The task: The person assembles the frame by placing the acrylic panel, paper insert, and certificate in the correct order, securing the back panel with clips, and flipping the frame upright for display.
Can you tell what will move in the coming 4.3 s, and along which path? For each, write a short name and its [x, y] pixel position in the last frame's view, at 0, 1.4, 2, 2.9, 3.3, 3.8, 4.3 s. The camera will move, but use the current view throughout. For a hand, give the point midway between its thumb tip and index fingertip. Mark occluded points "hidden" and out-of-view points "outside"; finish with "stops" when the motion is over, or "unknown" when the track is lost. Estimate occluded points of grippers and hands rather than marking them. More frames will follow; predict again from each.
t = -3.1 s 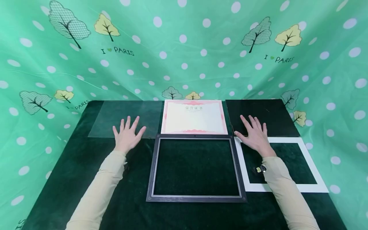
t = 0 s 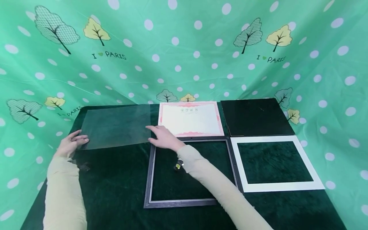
clear acrylic panel: [116, 126] [117, 127] [130, 129] [173, 132] [189, 139] [193, 148] [194, 162]
left hand: [80, 134] [81, 134] [91, 136] [130, 138] [145, 143] [152, 154] [151, 166]
right hand: [144, 133] [146, 123] [163, 123] [204, 127] [220, 136] [229, 146] [231, 158]

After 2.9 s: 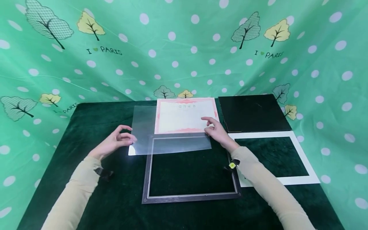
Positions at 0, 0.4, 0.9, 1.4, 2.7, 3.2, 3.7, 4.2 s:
clear acrylic panel: [170, 128] [186, 135] [190, 145] [191, 159] [191, 164] stops
left hand: [127, 135] [142, 140] [149, 151] [148, 163] [149, 171] [152, 165] [171, 162] [193, 169]
right hand: [202, 124] [218, 132] [226, 142] [228, 155] [228, 162] [230, 158] [251, 151] [289, 150]

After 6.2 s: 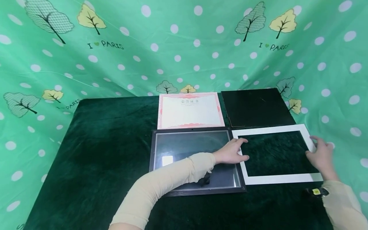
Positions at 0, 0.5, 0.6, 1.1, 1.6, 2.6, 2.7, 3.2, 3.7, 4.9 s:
white paper mat border: [275, 153] [284, 147] [284, 148] [277, 146] [256, 139] [224, 143] [222, 144] [206, 151] [200, 154] [193, 156]
left hand: [247, 150] [245, 143] [244, 142] [238, 137] [217, 131] [184, 135] [180, 137] [163, 145] [157, 149] [151, 154]
right hand: [311, 145] [327, 144] [327, 144] [316, 143] [294, 135] [263, 136] [260, 136] [244, 142] [238, 145] [231, 148]

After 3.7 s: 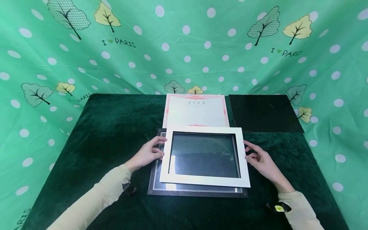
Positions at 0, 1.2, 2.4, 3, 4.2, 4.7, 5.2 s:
white paper mat border: [205, 155] [197, 157] stops
left hand: [163, 147] [156, 152] [156, 152] [157, 154] [158, 125] [164, 113] [163, 111]
right hand: [243, 149] [236, 152] [236, 153] [233, 155] [234, 132] [230, 121] [226, 116]

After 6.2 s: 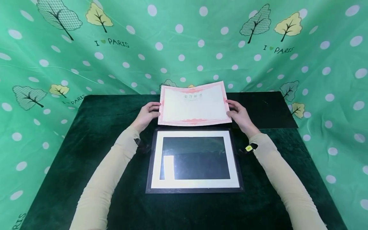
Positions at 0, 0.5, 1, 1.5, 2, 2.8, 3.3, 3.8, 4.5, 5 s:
pink-bordered certificate: [194, 105] [193, 118] [194, 123] [193, 123] [200, 121] [203, 122] [195, 120] [192, 103] [199, 91] [206, 90]
left hand: [157, 109] [156, 121] [156, 124] [158, 121] [165, 117] [179, 121] [174, 119] [164, 117] [162, 111] [170, 107]
right hand: [226, 106] [226, 119] [228, 124] [218, 123] [189, 121] [182, 116] [189, 112] [202, 101] [224, 89] [237, 90]

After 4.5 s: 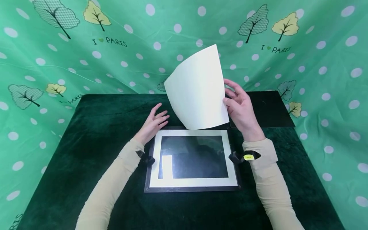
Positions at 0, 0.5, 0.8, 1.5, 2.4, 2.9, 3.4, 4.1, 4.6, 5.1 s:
pink-bordered certificate: [198, 90] [204, 90] [203, 97] [202, 120] [194, 131] [193, 141] [194, 149] [194, 152] [193, 156] [193, 157]
left hand: [160, 110] [168, 107] [163, 108] [157, 116] [155, 128] [153, 137] [153, 146] [153, 148] [148, 150] [149, 148]
right hand: [222, 88] [235, 89] [240, 95] [237, 112] [230, 126] [227, 136] [228, 143] [229, 146] [229, 150] [229, 153]

